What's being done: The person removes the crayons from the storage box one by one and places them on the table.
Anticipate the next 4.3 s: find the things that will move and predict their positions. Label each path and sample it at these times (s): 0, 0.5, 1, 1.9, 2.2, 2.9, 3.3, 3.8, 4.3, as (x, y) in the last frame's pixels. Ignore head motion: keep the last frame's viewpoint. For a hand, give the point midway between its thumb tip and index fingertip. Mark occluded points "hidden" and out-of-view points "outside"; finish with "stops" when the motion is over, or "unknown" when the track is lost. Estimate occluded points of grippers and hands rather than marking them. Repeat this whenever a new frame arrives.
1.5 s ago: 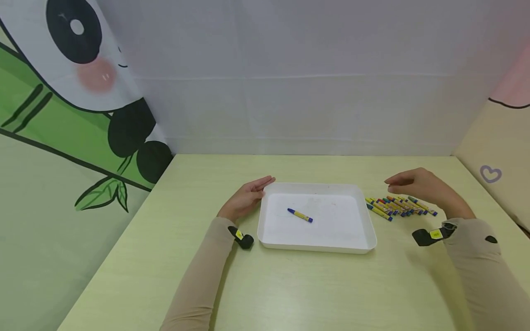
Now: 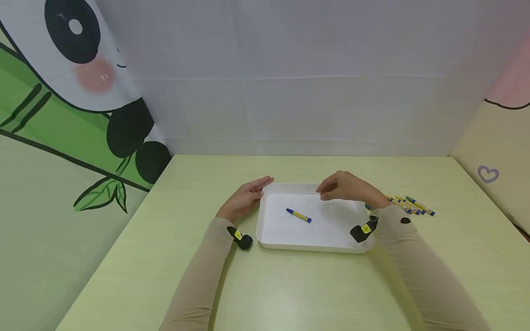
blue crayon with yellow wrapper: (299, 215) (299, 215) (299, 215) (300, 213) (300, 212) (303, 206) (310, 201) (327, 195) (346, 196)
right hand: (312, 195) (301, 205) (297, 213) (298, 214) (299, 212) (303, 207) (310, 204) (326, 198) (344, 198)

